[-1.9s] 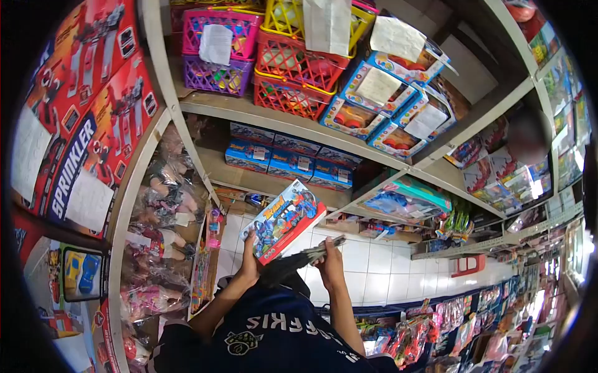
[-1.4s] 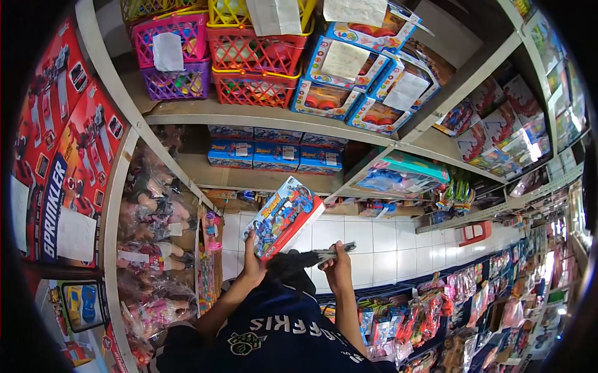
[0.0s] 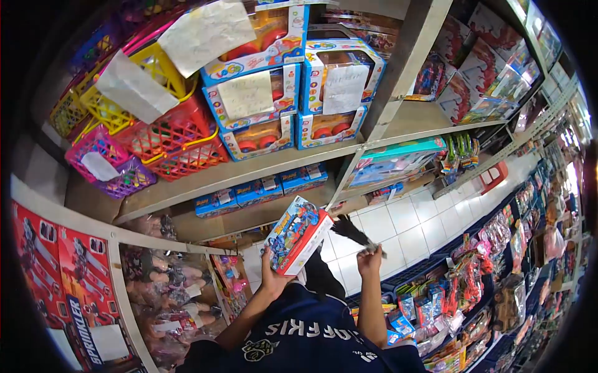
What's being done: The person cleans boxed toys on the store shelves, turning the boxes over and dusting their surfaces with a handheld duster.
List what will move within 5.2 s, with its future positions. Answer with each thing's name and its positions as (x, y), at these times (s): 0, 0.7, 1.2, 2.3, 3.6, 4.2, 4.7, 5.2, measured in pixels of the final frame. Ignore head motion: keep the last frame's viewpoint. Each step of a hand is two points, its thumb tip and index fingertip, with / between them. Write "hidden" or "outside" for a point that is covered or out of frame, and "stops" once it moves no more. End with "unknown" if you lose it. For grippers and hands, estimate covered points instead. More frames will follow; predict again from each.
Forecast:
black feather duster: (355, 234) (363, 261) (362, 281) (355, 287) (351, 289) hidden hidden (362, 330)
blue and red robot toy box: (297, 235) (304, 194) stops
left hand: (265, 250)/(287, 244) (301, 211)/(278, 188) (293, 213)/(277, 189) (319, 207)/(331, 180) (252, 237)/(250, 230) (211, 360)/(180, 229) (257, 369)/(306, 219) (387, 275)/(410, 228)
right hand: (382, 244)/(373, 249) (388, 267)/(381, 270) (386, 280)/(378, 285) (381, 287)/(373, 291) (368, 283)/(365, 288) (352, 280)/(358, 277) (373, 313)/(381, 311) (376, 333)/(376, 334)

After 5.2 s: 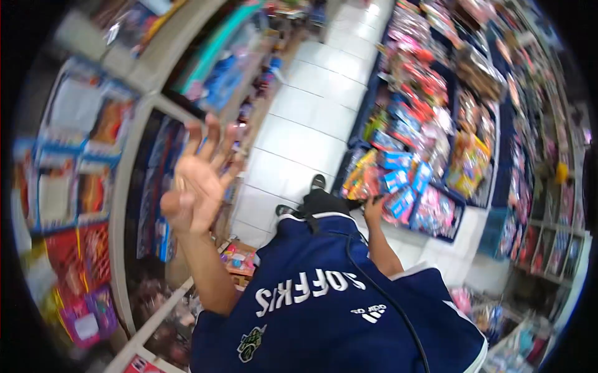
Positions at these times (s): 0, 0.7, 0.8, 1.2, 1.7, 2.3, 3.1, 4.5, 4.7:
black feather duster: (357, 202) (370, 218) (373, 212) (371, 189) (371, 180) (379, 193) (244, 190) (158, 278) (149, 282)
blue and red robot toy box: (396, 161) (396, 161) (396, 161) (396, 161) (394, 160) (361, 148) (192, 233) (159, 305) (165, 310)
left hand: (190, 200)/(198, 117) (245, 232)/(245, 233) (245, 221)/(242, 220) (245, 260)/(243, 255) (254, 258)/(253, 256) (258, 228)/(254, 226) (175, 252)/(175, 231) (187, 304)/(153, 299) (189, 305)/(153, 303)
right hand: (371, 194)/(374, 194) (385, 201)/(381, 205) (388, 189)/(385, 193) (387, 165)/(384, 174) (386, 156)/(385, 171) (371, 161)/(374, 159) (215, 199)/(226, 183) (111, 234)/(127, 242) (115, 245)/(131, 250)

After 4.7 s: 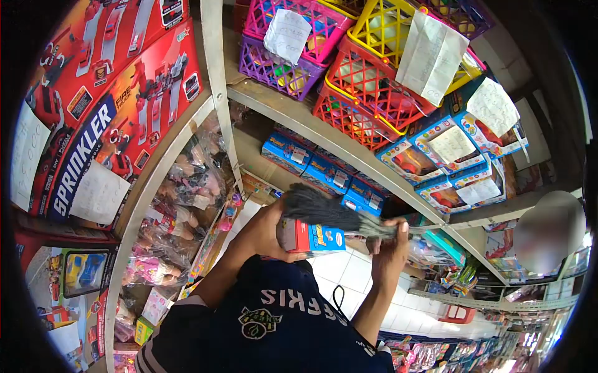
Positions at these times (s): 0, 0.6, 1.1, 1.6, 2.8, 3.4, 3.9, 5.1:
black feather duster: (338, 215) (336, 255) (334, 227) (343, 224) (363, 278) (370, 321) (384, 322) (370, 284)
blue and red robot toy box: (313, 233) (316, 227) (318, 249) (320, 249) (313, 264) (349, 303) (355, 295) (319, 267)
left hand: (303, 255)/(306, 201) (304, 259)/(304, 205) (301, 263)/(316, 218) (301, 271)/(317, 219) (262, 224)/(293, 215) (314, 277)/(341, 265) (324, 277)/(338, 264) (275, 258)/(305, 252)
right hand: (409, 226)/(391, 231) (408, 227)/(389, 233) (403, 226)/(384, 231) (404, 231)/(385, 236) (406, 274)/(392, 279) (409, 290)/(398, 300) (422, 302)/(409, 308) (408, 278)/(397, 284)

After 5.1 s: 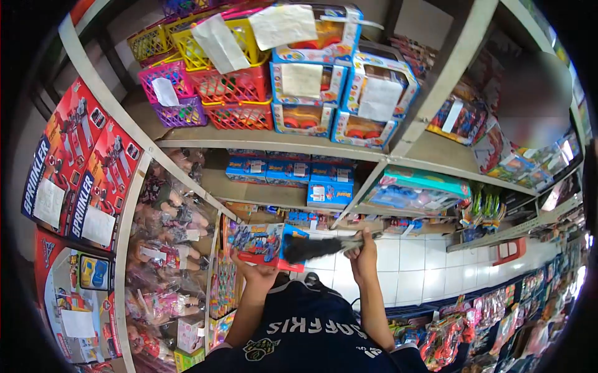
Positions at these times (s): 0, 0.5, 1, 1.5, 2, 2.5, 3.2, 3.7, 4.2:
black feather duster: (324, 247) (285, 238) (259, 244) (253, 241) (254, 237) (267, 249) (283, 258) (303, 246) (288, 252)
blue and red robot toy box: (268, 245) (243, 226) (229, 227) (223, 229) (229, 223) (238, 227) (254, 224) stops
left hand: (231, 249)/(259, 238) (209, 234)/(234, 226) (197, 232)/(224, 224) (193, 234)/(218, 226) (195, 231)/(220, 227) (204, 232)/(229, 231) (219, 226)/(243, 225) (224, 227)/(247, 230) (223, 229)/(247, 230)
right hand: (368, 228)/(357, 239) (327, 213)/(319, 223) (300, 212)/(291, 227) (277, 203)/(277, 225) (282, 203)/(282, 225) (300, 218)/(295, 234) (320, 241)/(311, 252) (349, 247)/(337, 253) (337, 246)/(325, 251)

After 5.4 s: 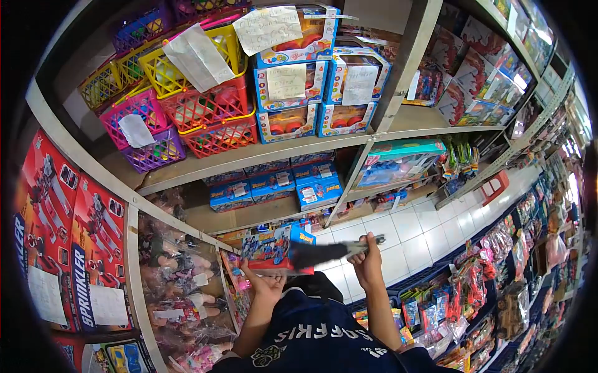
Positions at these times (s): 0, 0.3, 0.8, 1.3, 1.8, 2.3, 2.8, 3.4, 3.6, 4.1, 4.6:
black feather duster: (329, 252) (328, 256) (336, 234) (352, 229) (400, 193) (420, 185) (432, 180) (425, 191) (421, 190) (396, 202) (382, 214)
blue and red robot toy box: (277, 248) (276, 252) (278, 254) (287, 246) (328, 218) (357, 222) (368, 220) (365, 220) (363, 223) (353, 238) (337, 248)
left hand: (243, 259)/(265, 254) (243, 260)/(265, 257) (245, 260)/(266, 253) (253, 244)/(266, 236) (299, 224)/(309, 214) (335, 231)/(333, 211) (350, 230)/(343, 207) (349, 234)/(341, 209) (345, 238)/(335, 213) (335, 254)/(325, 230) (312, 266)/(307, 239)
right hand: (373, 233)/(362, 243) (373, 235)/(362, 245) (381, 229)/(371, 237) (398, 225)/(385, 232) (438, 195)/(425, 199) (455, 179)/(442, 184) (464, 183)/(454, 186) (454, 189)/(444, 194) (449, 188)/(439, 192) (427, 193)/(418, 200) (419, 198)/(408, 205)

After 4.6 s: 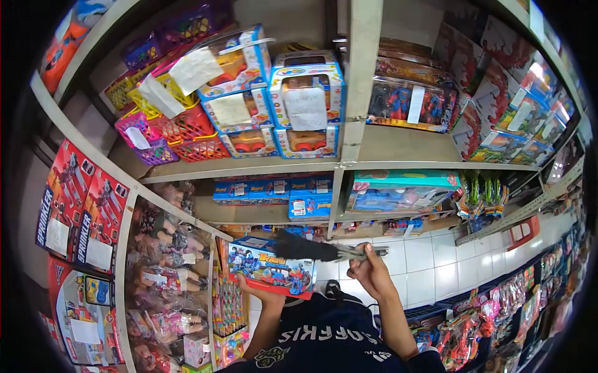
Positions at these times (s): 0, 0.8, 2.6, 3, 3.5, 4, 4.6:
black feather duster: (320, 251) (223, 263) (220, 280) (235, 290) (243, 296) (259, 305) (313, 283)
blue and red robot toy box: (271, 268) (233, 297) (224, 289) (240, 289) (247, 295) (256, 290) (269, 286)
left hand: (236, 275)/(249, 251) (199, 291)/(215, 273) (226, 297)/(216, 276) (241, 308)/(238, 284) (241, 310)/(253, 290) (248, 307)/(259, 289) (264, 306)/(262, 267)
right hand: (371, 245)/(357, 249) (261, 267)/(254, 266) (258, 276)/(253, 284) (273, 282)/(264, 290) (287, 281)/(276, 288) (304, 283)/(291, 290) (357, 286)/(344, 291)

